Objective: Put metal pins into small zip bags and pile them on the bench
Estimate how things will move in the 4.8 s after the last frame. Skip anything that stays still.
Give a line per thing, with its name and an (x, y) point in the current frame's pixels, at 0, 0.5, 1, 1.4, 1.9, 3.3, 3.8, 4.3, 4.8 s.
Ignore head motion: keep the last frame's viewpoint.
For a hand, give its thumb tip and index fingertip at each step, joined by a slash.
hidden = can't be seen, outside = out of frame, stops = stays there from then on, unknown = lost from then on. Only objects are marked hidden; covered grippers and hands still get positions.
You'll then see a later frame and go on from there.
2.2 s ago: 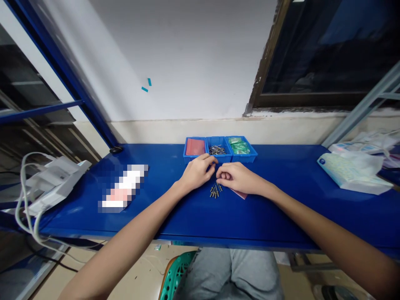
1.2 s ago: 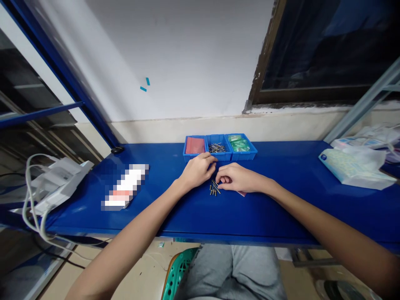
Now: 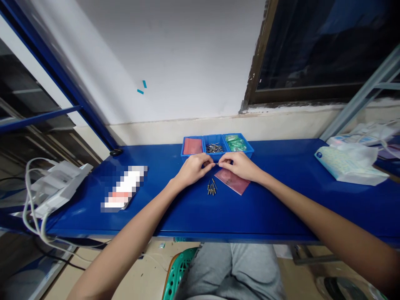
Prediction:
left hand: (214, 164)/(213, 165) (213, 166)/(215, 165) (218, 164)/(219, 163) (215, 162)/(218, 158) (214, 162)/(217, 161) (213, 156)/(213, 159) (211, 161)/(208, 167) (209, 162)/(213, 158) (210, 166)/(214, 166)
right hand: (220, 164)/(219, 167) (216, 166)/(218, 171) (218, 164)/(215, 164) (215, 166)/(218, 169) (218, 160)/(218, 161) (224, 150)/(221, 148) (214, 189)/(214, 182) (215, 189)/(214, 181) (216, 185)/(220, 180)

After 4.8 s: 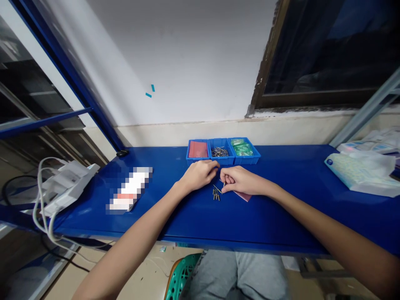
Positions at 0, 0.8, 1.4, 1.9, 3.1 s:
small metal pin: (224, 184) (222, 168) (221, 169) (224, 165) (223, 165)
left hand: (216, 170)/(220, 170) (222, 168)/(221, 170) (220, 169)/(222, 167) (224, 166)/(223, 164) (223, 163)/(222, 163)
right hand: (222, 191)/(226, 185) (223, 168)/(226, 170) (221, 169)/(224, 174) (223, 170)/(222, 171) (225, 165)/(223, 169)

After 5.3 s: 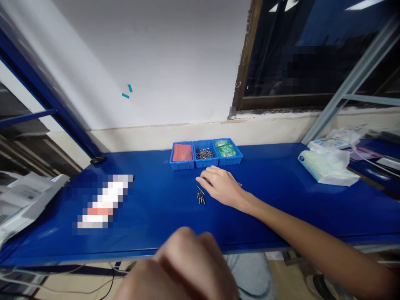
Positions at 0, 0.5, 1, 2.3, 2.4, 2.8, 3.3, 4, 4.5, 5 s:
small metal pin: (201, 190) (201, 190) (201, 190) (201, 190) (203, 177) (201, 172) (199, 170) (199, 170) (199, 172) (200, 175)
right hand: (198, 178)/(204, 185) (199, 179)/(204, 186) (203, 175)/(206, 179) (204, 182)/(207, 185) (206, 178)/(208, 182) (205, 176)/(206, 178) (206, 170)/(207, 174) (205, 170)/(203, 167) (203, 176)/(202, 176) (206, 176)/(205, 180)

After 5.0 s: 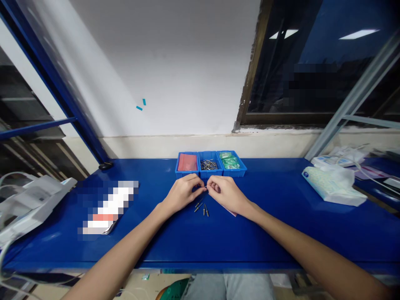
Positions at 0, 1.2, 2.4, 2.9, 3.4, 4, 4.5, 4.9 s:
small metal pin: (198, 204) (198, 204) (198, 204) (198, 204) (198, 200) (201, 192) (203, 186) (204, 184)
left hand: (205, 188)/(203, 188) (203, 188)/(204, 187) (196, 180)/(199, 177) (197, 184)/(200, 177) (198, 187)/(199, 186) (199, 184)/(200, 186) (204, 188)/(204, 188) (202, 186)/(205, 184)
right hand: (210, 187)/(209, 191) (208, 186)/(208, 190) (211, 172)/(207, 169) (205, 198)/(201, 199) (205, 198)/(204, 200) (211, 191)/(206, 193) (210, 185)/(207, 186) (208, 185)/(207, 188)

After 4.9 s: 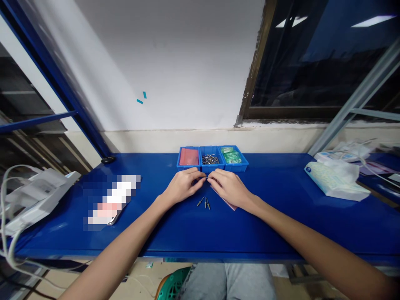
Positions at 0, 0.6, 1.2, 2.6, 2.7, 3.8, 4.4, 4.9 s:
left hand: (204, 179)/(206, 177) (204, 177)/(209, 169) (207, 177)/(206, 178) (205, 179)/(208, 177) (205, 178)/(210, 173) (201, 179)/(205, 177) (205, 203)/(206, 194) (203, 202)/(206, 196)
right hand: (210, 178)/(209, 181) (209, 179)/(209, 181) (210, 179)/(207, 182) (209, 179)/(208, 180) (208, 180)/(208, 180) (214, 174)/(212, 176) (209, 186)/(211, 190) (209, 188)/(211, 191)

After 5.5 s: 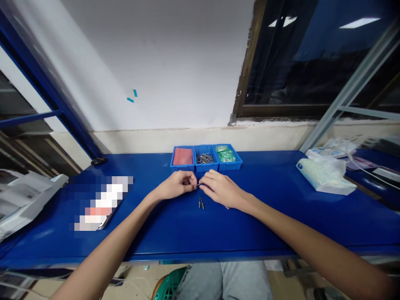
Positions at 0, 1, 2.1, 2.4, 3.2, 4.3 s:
small metal pin: (197, 185) (197, 175) (202, 181) (201, 179) (201, 179) (197, 172)
left hand: (195, 188)/(196, 188) (198, 178)/(200, 173) (201, 180)/(201, 180) (201, 176)/(200, 176) (200, 178)/(200, 179) (198, 174)/(201, 169)

